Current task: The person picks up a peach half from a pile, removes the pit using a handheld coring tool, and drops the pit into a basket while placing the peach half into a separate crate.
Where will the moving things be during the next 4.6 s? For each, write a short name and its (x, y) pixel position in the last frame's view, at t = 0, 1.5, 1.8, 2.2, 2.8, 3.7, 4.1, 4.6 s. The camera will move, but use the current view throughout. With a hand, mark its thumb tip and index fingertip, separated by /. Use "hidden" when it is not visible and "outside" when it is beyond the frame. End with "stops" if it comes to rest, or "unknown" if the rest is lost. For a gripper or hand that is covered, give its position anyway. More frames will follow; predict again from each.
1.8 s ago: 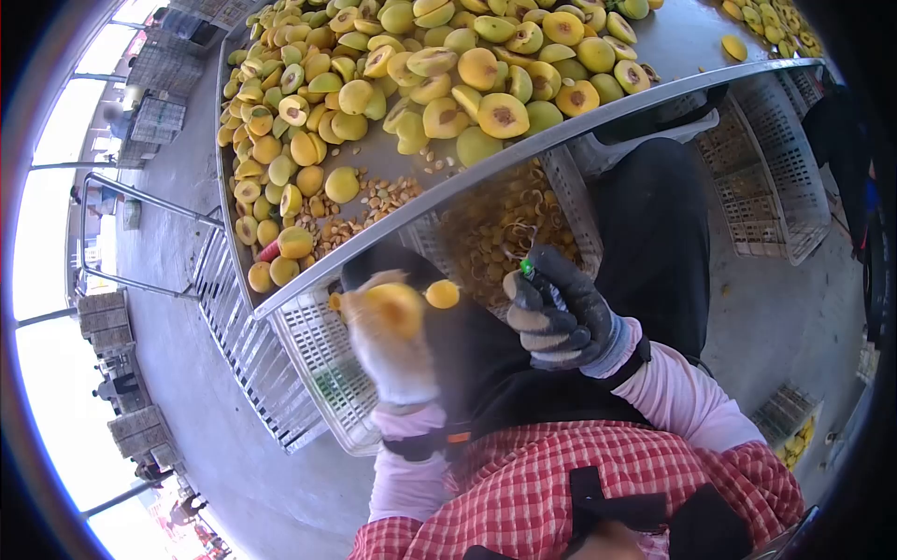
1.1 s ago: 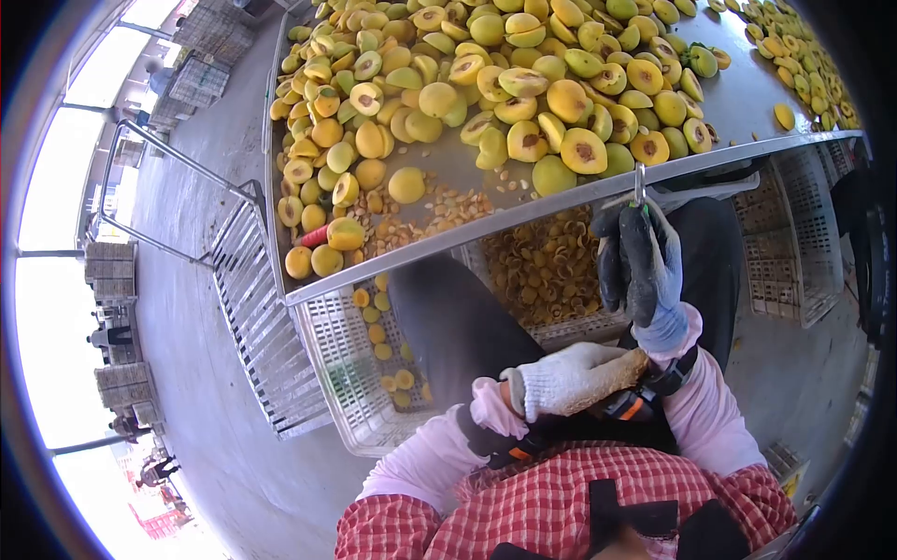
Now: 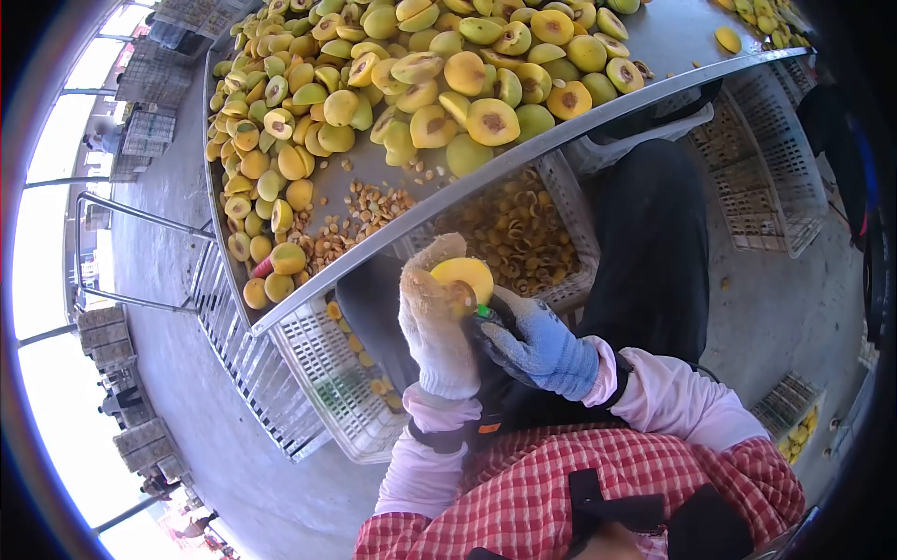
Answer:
coring tool with metal loop and green collar: (482, 311) (590, 183) (571, 184) (516, 279) (521, 309) (517, 290) (533, 234) (508, 227)
yellow peach half: (492, 122) (494, 126) (529, 203) (486, 264) (517, 280) hidden hidden hidden
yellow-green peach half: (399, 143) (399, 143) (399, 143) (399, 143) (399, 143) (399, 143) (402, 133) (475, 251)
peach pit with yellow flesh: (492, 122) hidden hidden (488, 265) (513, 297) (505, 266) (527, 212) hidden
left hand: (407, 275)/(445, 245) (513, 129)/(476, 111) (535, 186)/(521, 167) (442, 244)/(478, 231) (500, 262)/(514, 253) (300, 319)/(294, 328) (429, 138)/(402, 126) (439, 230)/(466, 218)
right hand: (475, 327)/(471, 297) (577, 182)/(564, 194) (560, 196)/(550, 186) (511, 298)/(518, 290) (536, 303)/(529, 355) (527, 274)/(527, 319) (545, 225)/(535, 264) (495, 254)/(490, 246)

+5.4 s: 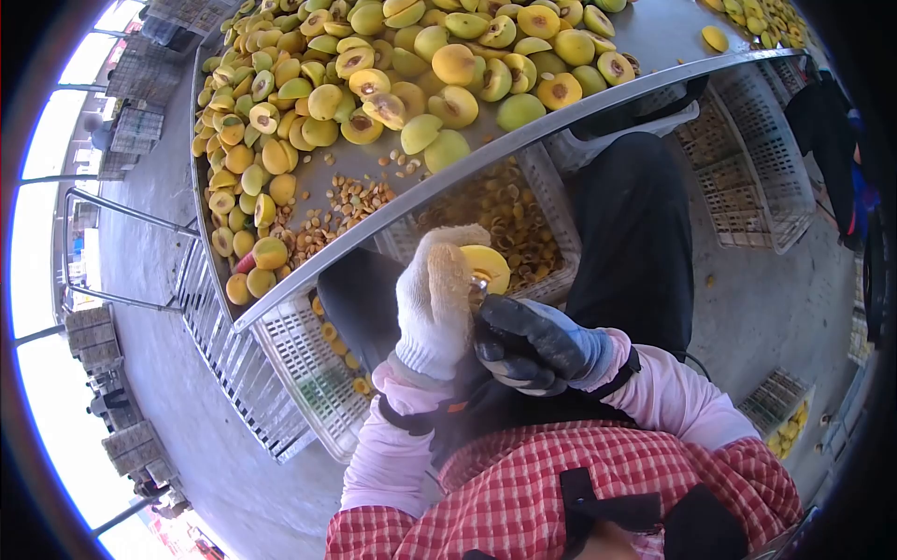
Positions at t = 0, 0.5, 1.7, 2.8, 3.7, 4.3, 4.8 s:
coring tool with metal loop and green collar: (482, 295) (484, 275) (514, 240) (533, 268) (506, 279) (524, 293) (500, 253)
yellow-green peach half: (421, 133) (421, 133) (486, 285) (464, 262) (493, 262) (435, 290) hidden
yellow peach half: (384, 111) (384, 111) (384, 111) (384, 111) (384, 111) (384, 111) (387, 138)
left hand: (445, 246)/(477, 242) (315, 263)/(281, 255) (447, 241)/(474, 251) (445, 254)/(450, 239) (477, 242)/(496, 231) (387, 279)/(436, 266) (397, 138)/(357, 124)
right hand: (497, 299)/(488, 355) (497, 261)/(490, 312) (498, 272)/(499, 248) (506, 298)/(509, 292) (515, 282)/(489, 308) (531, 273)/(535, 333) (513, 247)/(504, 293)

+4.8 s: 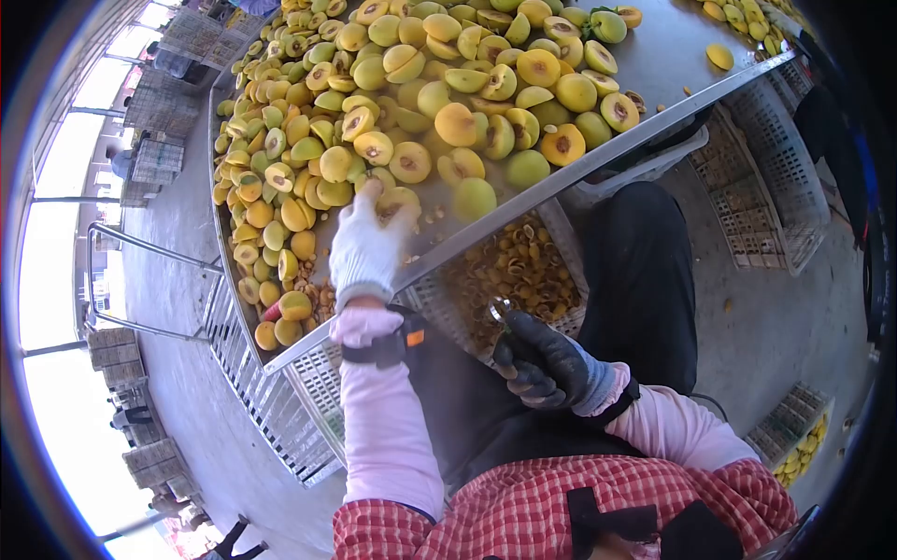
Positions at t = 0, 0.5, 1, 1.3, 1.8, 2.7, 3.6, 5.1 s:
coring tool with metal loop and green collar: (505, 322) (514, 309) (515, 348) (520, 381) (526, 297) (503, 339) (496, 398) (541, 247)
yellow peach half: (397, 206) (497, 285) (516, 334) (507, 346) (476, 325) (459, 382) (448, 394) hidden
yellow-green peach half: (474, 199) (474, 199) (474, 199) (474, 199) (474, 199) (474, 199) (474, 199) (488, 273)
left hand: (406, 209)/(367, 193) (459, 270)/(474, 260) (486, 309)/(506, 304) (465, 314)/(500, 310) (424, 325)/(441, 293) (467, 371)/(445, 352) (453, 388)/(426, 379) (482, 283)/(478, 230)
right hand: (518, 313)/(507, 360) (508, 321)/(504, 314) (524, 348)/(506, 402) (534, 356)/(526, 412) (505, 330)/(506, 305) (508, 364)/(511, 332) (507, 418)/(488, 384) (526, 269)/(510, 251)

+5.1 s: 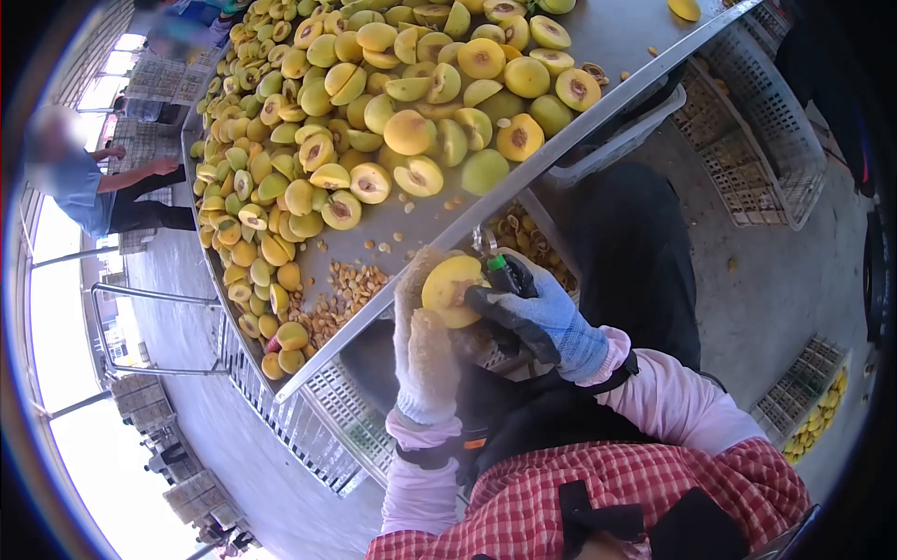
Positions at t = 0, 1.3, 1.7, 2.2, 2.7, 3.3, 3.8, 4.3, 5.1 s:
coring tool with metal loop and green collar: (496, 263) (488, 369) (491, 376) (473, 391) (476, 368) (479, 274) (467, 314) (462, 361) (465, 327)
yellow-green peach half: (454, 291) (457, 351) (471, 357) (464, 368) hidden hidden hidden hidden hidden
yellow-green peach half: (341, 210) (341, 210) (341, 210) (341, 210) (341, 210) (432, 293) (448, 350) (435, 359) (414, 363)
left hand: (432, 316)/(430, 256) (416, 364)/(437, 326) (436, 353)/(458, 330) (454, 364)/(459, 344) (318, 393)/(308, 393) (444, 301)/(414, 274) (423, 401)/(424, 369) (413, 367)/(434, 349) (387, 359)/(401, 345)
right hand: (480, 292)/(468, 270) (476, 388)/(485, 364) (482, 394)/(482, 393) (484, 384)/(491, 428) (483, 361)/(472, 397) (469, 292)/(470, 274) (453, 345)/(455, 338) (453, 389)/(465, 360) (463, 347)/(473, 325)

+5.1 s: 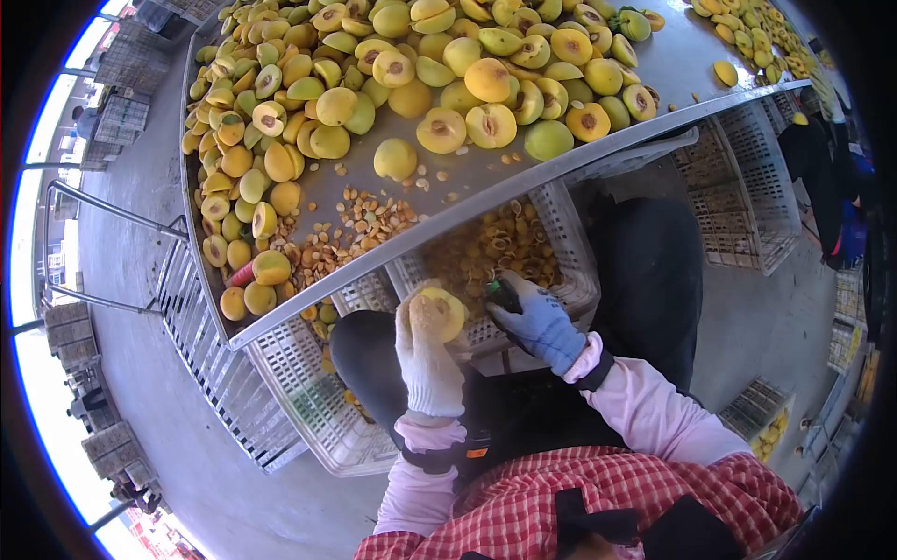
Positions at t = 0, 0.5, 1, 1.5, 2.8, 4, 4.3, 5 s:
coring tool with metal loop and green collar: (493, 286) (511, 294) (532, 304) (571, 429) (566, 410) (511, 324) (559, 274) (528, 283)
yellow-green peach half: (436, 315) (424, 355) (481, 355) (555, 430) (564, 372) hidden hidden hidden
left hand: (416, 301)/(429, 290) (404, 352)/(411, 328) (444, 352)/(475, 324) (522, 448)/(545, 398) (537, 359)/(567, 348) (296, 259)/(283, 247) (254, 69)/(220, 75) (331, 98)/(309, 94)
right hand: (490, 305)/(499, 286) (504, 359)/(515, 346) (524, 333)/(525, 330) (566, 447)/(565, 429) (572, 388)/(578, 442) (524, 319)/(505, 341) (565, 270)/(540, 288) (530, 278)/(515, 300)

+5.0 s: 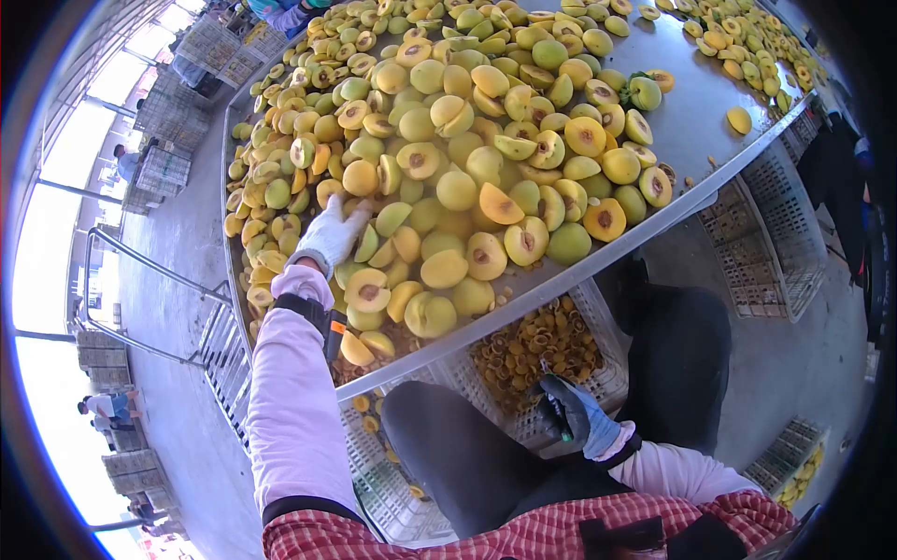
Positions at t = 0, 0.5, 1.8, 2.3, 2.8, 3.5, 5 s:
coring tool with metal loop and green collar: (548, 381) (531, 401) (534, 475) (549, 448) (539, 415) (530, 457) (539, 451)
yellow peach half: hidden (514, 422) (528, 461) (382, 482) hidden hidden hidden
yellow peach half: (356, 349) (356, 349) (356, 349) (356, 349) (343, 346) (513, 445) hidden
left hand: (362, 206)/(342, 197) (529, 424)/(502, 377) (496, 454)/(524, 438) (367, 485)/(374, 465) (349, 339)/(341, 331) (487, 440)/(509, 428) (372, 421)/(350, 413)
right hand: (549, 379)/(536, 395) (537, 409)/(526, 416) (535, 483)/(529, 496) (561, 434)/(544, 471) (540, 424)/(527, 431) (531, 473)/(527, 456) (552, 436)/(544, 479)

